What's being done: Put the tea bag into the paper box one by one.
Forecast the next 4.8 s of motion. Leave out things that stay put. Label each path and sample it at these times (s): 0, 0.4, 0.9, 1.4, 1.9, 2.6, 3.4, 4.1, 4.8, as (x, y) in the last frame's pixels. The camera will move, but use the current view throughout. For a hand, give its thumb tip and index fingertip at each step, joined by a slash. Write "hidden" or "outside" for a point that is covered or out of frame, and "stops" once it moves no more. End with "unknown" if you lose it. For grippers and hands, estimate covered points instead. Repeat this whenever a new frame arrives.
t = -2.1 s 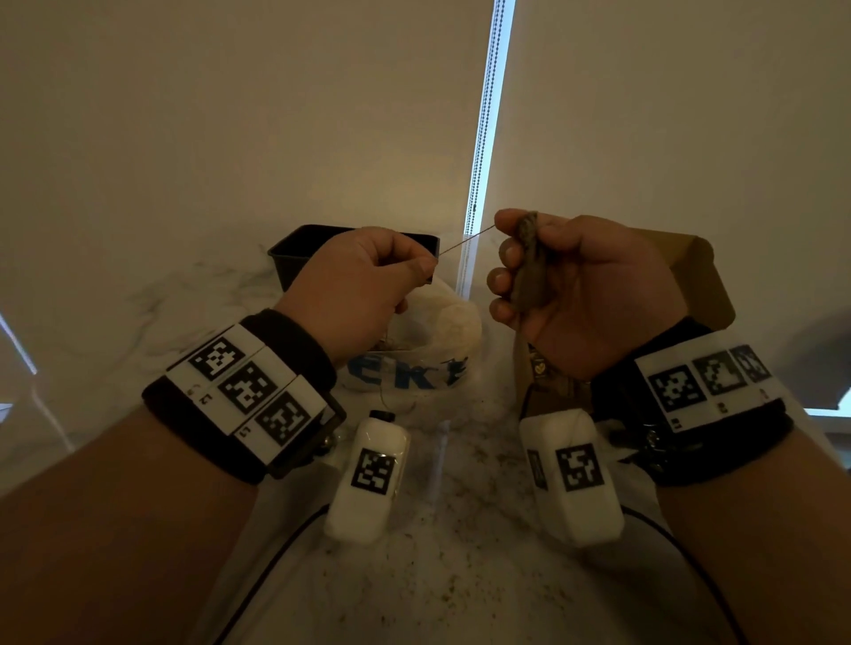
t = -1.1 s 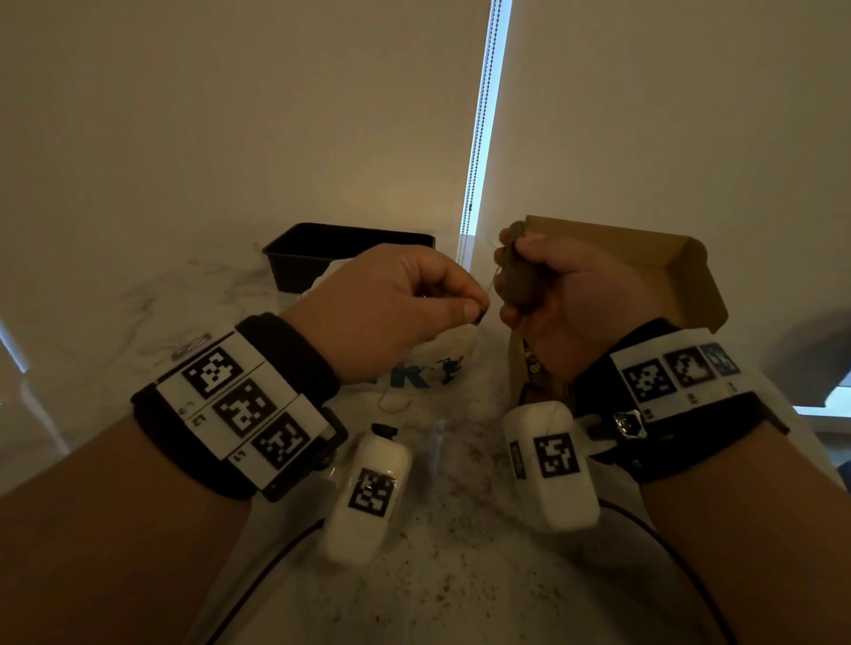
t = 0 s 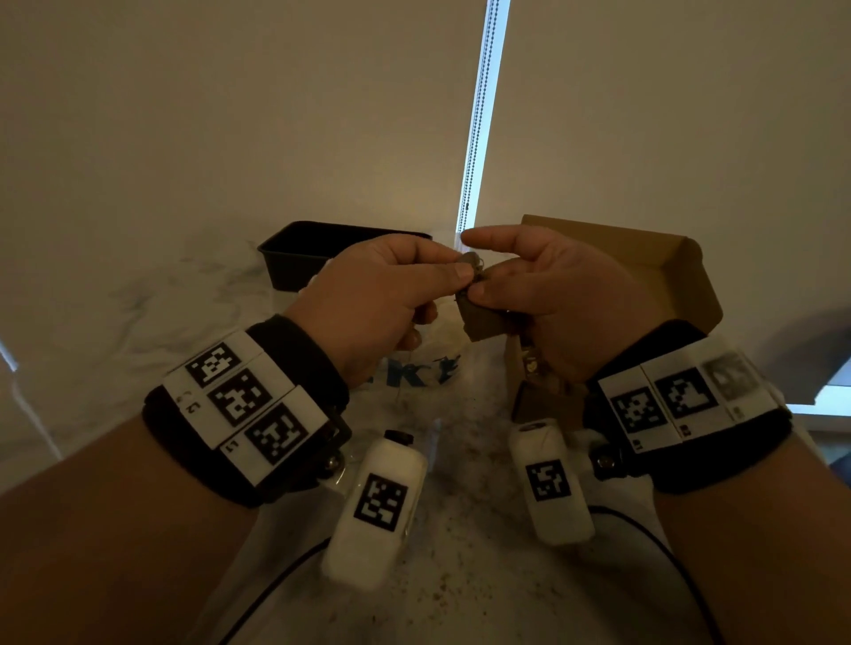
brown tea bag: (481, 306) (575, 309) (570, 299) (558, 320) hidden hidden hidden hidden hidden
brown tea bag: hidden (425, 307) (424, 298) (426, 292) (432, 258) (449, 281) (508, 280) (485, 338) (475, 288)
left hand: (464, 264)/(470, 264) (424, 297)/(441, 256) (418, 283)/(429, 249) (418, 272)/(424, 241) (415, 240)/(421, 231) (434, 237)/(462, 266) (436, 249)/(458, 264) (389, 202)/(398, 206) (390, 226)/(396, 234)
right hand: (463, 287)/(460, 243) (580, 296)/(572, 273) (570, 290)/(569, 280) (574, 309)/(568, 304) (510, 221)/(498, 214) (458, 254)/(456, 246) (494, 245)/(500, 232) (436, 306)/(447, 297) (485, 252)/(442, 236)

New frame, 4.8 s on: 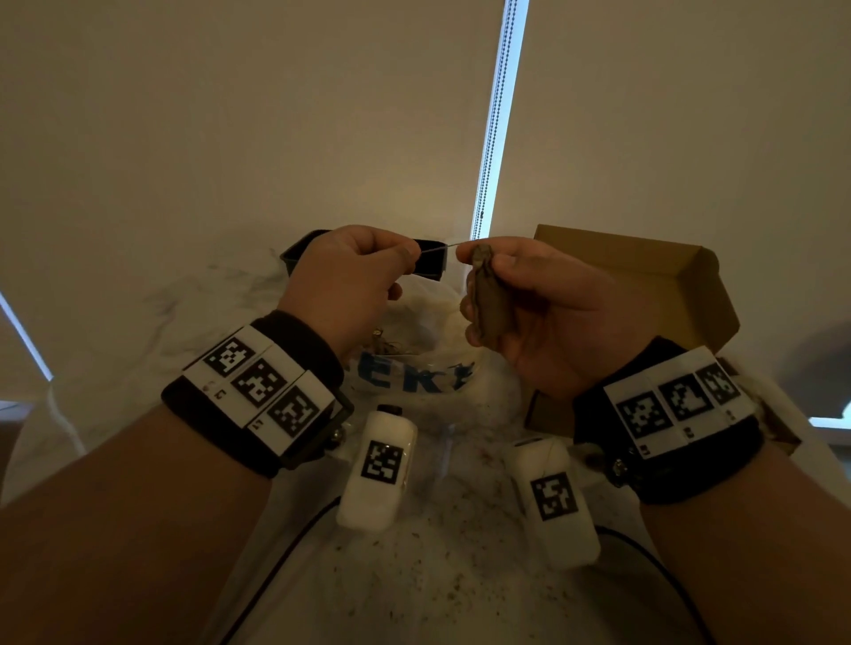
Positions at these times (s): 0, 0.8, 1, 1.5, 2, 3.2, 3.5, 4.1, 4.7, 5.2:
brown tea bag: (491, 298) (493, 316) (478, 307) (478, 311) (568, 298) hidden hidden hidden hidden hidden
white plastic bag with blue letters: (418, 343) (418, 343) (418, 343) (418, 343) (418, 343) (393, 332) (399, 311) (392, 277) (385, 271) (393, 276)
bunch of brown tea bags: hidden hidden hidden hidden hidden (371, 330) (371, 330) (415, 306) (402, 308) (403, 315)
left hand: (409, 237)/(415, 245) (468, 269)/(484, 269) (465, 262)/(484, 247) (459, 264)/(489, 243) (426, 240)/(459, 223) (370, 302)/(339, 304) (379, 351)/(373, 320) (419, 314)/(382, 254) (414, 321)/(388, 262) (394, 311)/(382, 273)
right hand: (501, 263)/(459, 248) (481, 281)/(460, 275) (485, 266)/(463, 264) (474, 284)/(452, 279) (559, 272)/(551, 269) (452, 316)/(449, 315) (434, 322)/(431, 328) (422, 273)/(429, 278) (405, 334)/(393, 296) (423, 327)/(397, 308)

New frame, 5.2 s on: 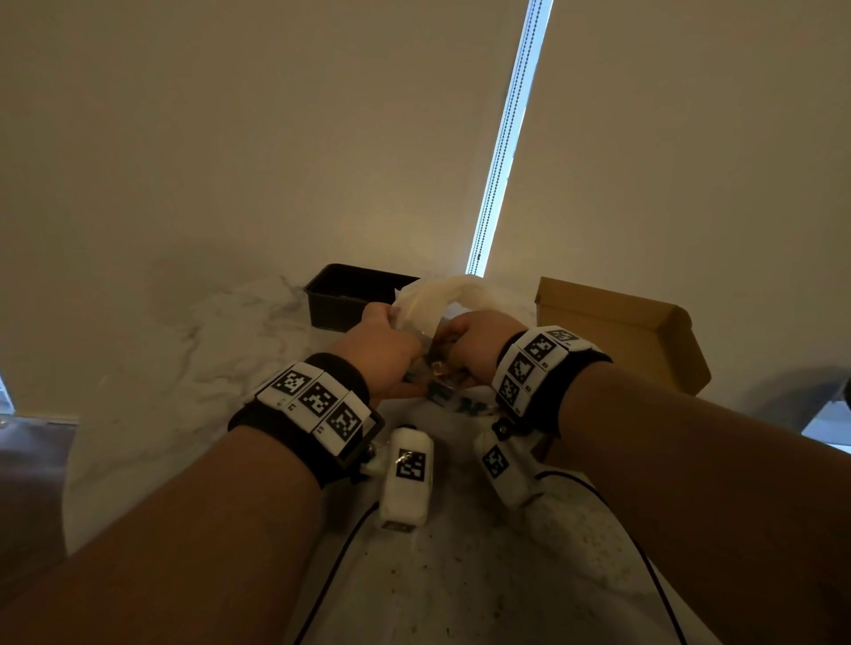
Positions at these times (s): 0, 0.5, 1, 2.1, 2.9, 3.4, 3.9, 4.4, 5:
white plastic bag with blue letters: (439, 326) (437, 343) (461, 315) stops
bunch of brown tea bags: (441, 359) (465, 336) (496, 287) (476, 345) (476, 362) (445, 336) (423, 334) (463, 369) (495, 384)
brown tea bag: hidden hidden hidden hidden (485, 316) (524, 309) (519, 333) (560, 304) (572, 300)
left hand: (420, 351)/(406, 314) (413, 354)/(403, 321) (434, 288)/(414, 264) (460, 306)/(485, 319) (477, 321)/(491, 336) (437, 298)/(449, 306) (419, 289)/(426, 297) (470, 333)/(467, 325) (518, 366)/(517, 355)
right hand: (446, 367)/(424, 348) (473, 344)/(453, 306) (498, 289)/(482, 244) (485, 327)/(458, 304) (484, 326)/(483, 303) (531, 308)/(517, 299) (511, 315)/(504, 327) (576, 280)/(556, 283) (591, 282)/(570, 286)

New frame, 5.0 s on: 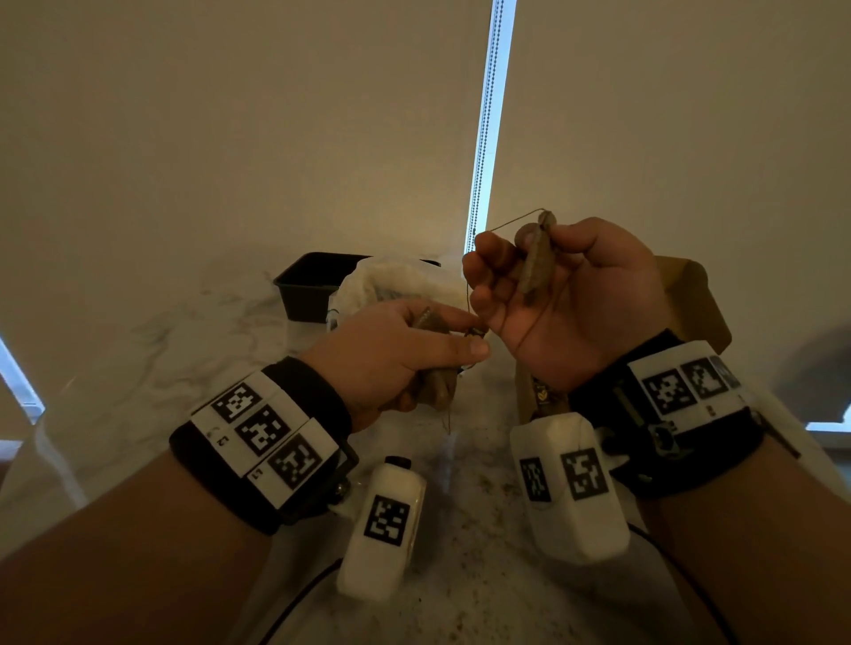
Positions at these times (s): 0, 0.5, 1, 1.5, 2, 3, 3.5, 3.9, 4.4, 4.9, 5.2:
bunch of brown tea bags: (436, 366) (365, 290) (390, 328) (422, 351) (413, 333) (431, 349) (428, 350) (418, 344) (413, 328) (421, 354) (419, 355)
brown tea bag: (536, 259) (503, 322) (553, 270) (486, 312) (456, 326) (590, 339) (560, 377) hidden hidden hidden hidden
brown tea bag: hidden hidden hidden hidden hidden hidden hidden hidden hidden (430, 317) (458, 311)
left hand: (483, 343)/(486, 331) (367, 240)/(381, 248) (412, 297)/(416, 299) (458, 325)/(468, 324) (444, 297)/(442, 298) (453, 292)/(451, 310) (447, 295)/(448, 335) (421, 268)/(438, 308) (415, 289)/(434, 296) (435, 298)/(456, 314) (429, 289)/(455, 318)
right hand: (551, 234)/(525, 240) (494, 306)/(458, 299) (557, 243)/(517, 233) (484, 286)/(468, 272) (462, 294)/(449, 286) (595, 329)/(584, 303) (553, 367)/(548, 353) (548, 329)/(550, 318) (454, 313)/(438, 295) (439, 318)/(430, 307) (457, 289)/(454, 304)

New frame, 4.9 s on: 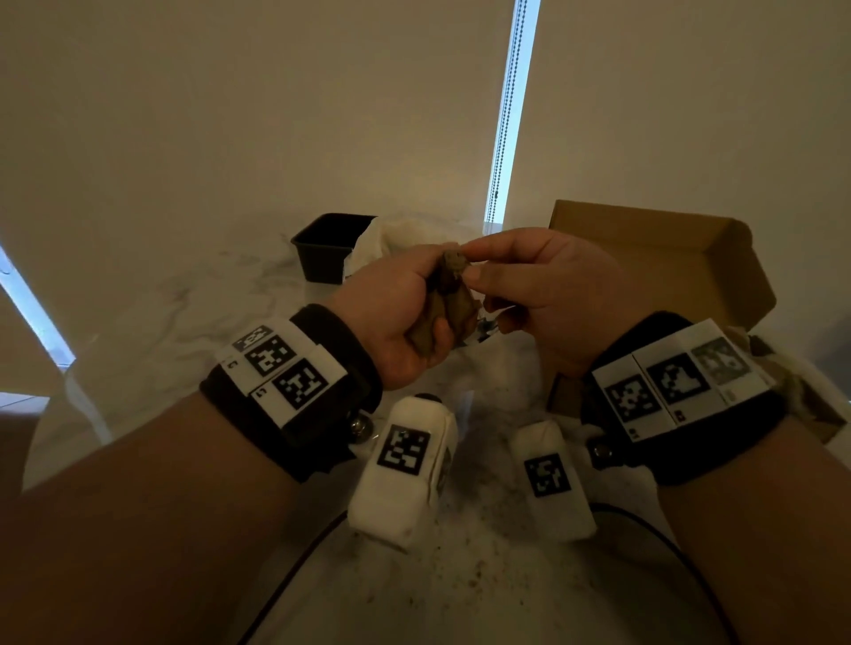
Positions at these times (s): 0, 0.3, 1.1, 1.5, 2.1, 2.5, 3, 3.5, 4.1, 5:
bunch of brown tea bags: (443, 311) (440, 312) (426, 305) (448, 325) (466, 326) (392, 239) (396, 248) (421, 282) (434, 298) (458, 282)
brown tea bag: (453, 271) (483, 264) (555, 235) (571, 223) (565, 226) (536, 271) (503, 302) (562, 226) (573, 220) (504, 274)
left hand: (459, 252)/(481, 269) (453, 242)/(479, 275) (454, 252)/(461, 271) (486, 270)/(500, 277) (492, 271)/(508, 282) (382, 179)/(398, 181) (410, 211)/(420, 217) (443, 252)/(453, 254) (469, 278)/(476, 283) (486, 237)/(486, 239)
right hand: (463, 272)/(454, 259) (482, 241)/(479, 257) (561, 190)/(536, 187) (573, 177)/(551, 179) (575, 182)/(557, 179) (525, 239)/(503, 233) (494, 251)/(451, 244) (583, 193)/(559, 158) (582, 193)/(572, 158) (498, 240)/(483, 227)

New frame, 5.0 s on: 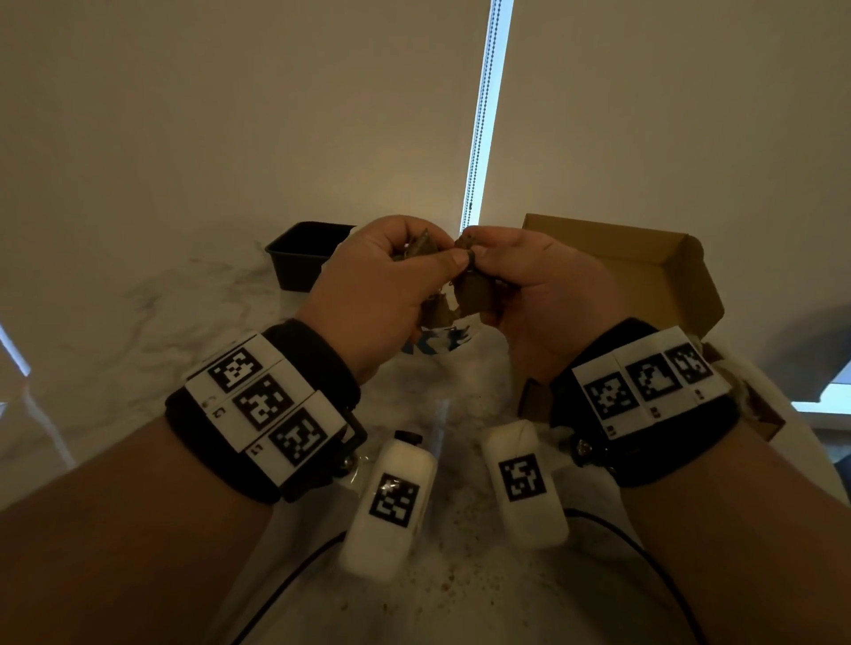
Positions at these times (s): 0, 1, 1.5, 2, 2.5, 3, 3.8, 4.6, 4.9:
bunch of brown tea bags: (431, 293) (424, 300) (403, 313) (403, 315) (401, 313) (399, 299) (413, 343) (409, 318) (411, 313)
brown tea bag: (475, 285) (467, 289) (535, 243) (599, 324) (585, 342) hidden hidden hidden hidden
brown tea bag: hidden hidden hidden hidden hidden hidden (434, 304) (479, 280) (468, 288)
left hand: (457, 250)/(457, 251) (451, 248)/(453, 249) (415, 227)/(425, 261) (417, 228)/(424, 262) (408, 223)/(422, 263) (376, 212)/(428, 262) (405, 217)/(462, 300) (430, 253)/(437, 275) (435, 251)/(448, 255)
right hand: (469, 252)/(454, 239) (462, 261)/(451, 271) (543, 223)/(528, 226) (592, 311)/(591, 309) (573, 327)/(586, 331) (470, 247)/(478, 253) (433, 316)/(424, 300) (476, 262)/(472, 258) (462, 274)/(447, 263)

